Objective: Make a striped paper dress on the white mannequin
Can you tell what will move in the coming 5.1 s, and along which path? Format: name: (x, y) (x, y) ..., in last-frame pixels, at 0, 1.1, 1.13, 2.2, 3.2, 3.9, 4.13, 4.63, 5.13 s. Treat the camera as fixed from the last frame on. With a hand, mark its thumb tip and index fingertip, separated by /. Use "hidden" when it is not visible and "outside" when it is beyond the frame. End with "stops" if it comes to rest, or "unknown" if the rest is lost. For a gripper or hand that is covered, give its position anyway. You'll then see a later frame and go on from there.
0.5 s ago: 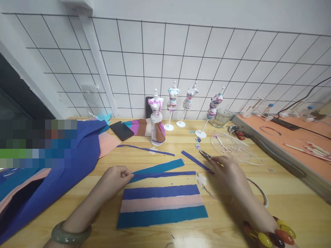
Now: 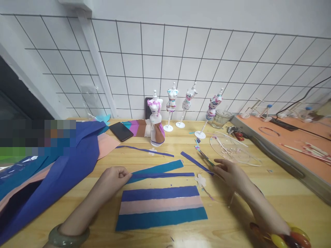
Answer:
striped blue, pink and teal paper sheet: (161, 207) (161, 207) (161, 207) (156, 205) (165, 180) (161, 192) (171, 193) (168, 206) (173, 201)
yellow and black snips: (207, 161) (179, 168) stops
left hand: (133, 173)/(127, 182) (132, 173)/(128, 178) (132, 172)/(128, 177) (145, 195)/(143, 198) (140, 177)/(141, 165) (132, 196)/(140, 174) (128, 200)/(138, 176) (150, 195)/(150, 191) (152, 212)/(153, 203)
right hand: (215, 166)/(213, 161) (186, 179)/(180, 173) (185, 181)/(178, 176) (176, 196)/(170, 191) (189, 172)/(187, 171) (189, 177)/(186, 168) (200, 169)/(197, 165) (188, 178)/(182, 173) (200, 165)/(193, 164)

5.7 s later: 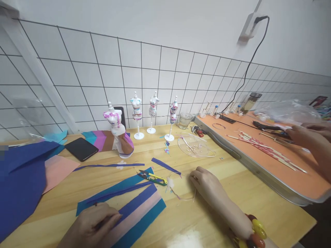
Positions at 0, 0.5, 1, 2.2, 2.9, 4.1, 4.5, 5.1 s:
white double-sided tape roll: (208, 182) (208, 182) (208, 182) (194, 179) (188, 182) (187, 202) (179, 212) (167, 226)
left hand: (120, 215)/(119, 226) (133, 210)/(135, 206) (182, 202)/(185, 214) (184, 242)/(183, 243) (191, 226)/(190, 231) unknown
right hand: (192, 175)/(191, 183) (198, 172)/(193, 172) (179, 197)/(171, 184) (191, 179)/(196, 191) (193, 175)/(186, 184) (174, 217)/(177, 211) unknown

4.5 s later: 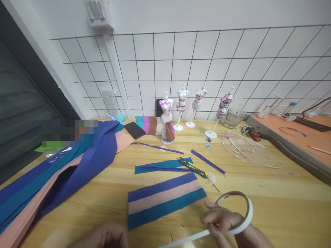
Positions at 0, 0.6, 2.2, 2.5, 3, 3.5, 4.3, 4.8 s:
white double-sided tape roll: (229, 200) (213, 206) (212, 194) (212, 193) (211, 194) (211, 195) stops

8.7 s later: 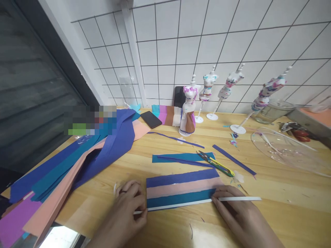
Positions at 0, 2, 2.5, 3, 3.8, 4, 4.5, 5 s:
white double-sided tape roll: (241, 198) (238, 196) (239, 197) (239, 197) (250, 198) (249, 190) stops
right hand: (215, 199)/(211, 201) (216, 195)/(216, 203) (217, 195)/(215, 202) (216, 196)/(215, 200) (224, 195)/(223, 189) (229, 192)/(225, 195) stops

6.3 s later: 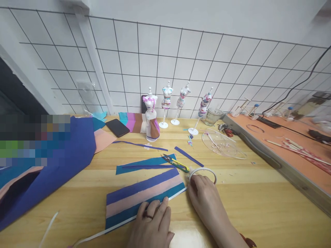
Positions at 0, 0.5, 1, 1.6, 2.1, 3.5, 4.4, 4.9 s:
left hand: (175, 228)/(171, 209) (168, 203)/(174, 199) (185, 202)/(186, 185) (184, 202)/(185, 184) (184, 202)/(185, 184) (184, 201)/(185, 184) (184, 201)/(185, 184) (184, 201)/(183, 178)
right hand: (190, 182)/(190, 187) (191, 182)/(190, 187) (192, 184)/(191, 190) (193, 185)/(192, 190) stops

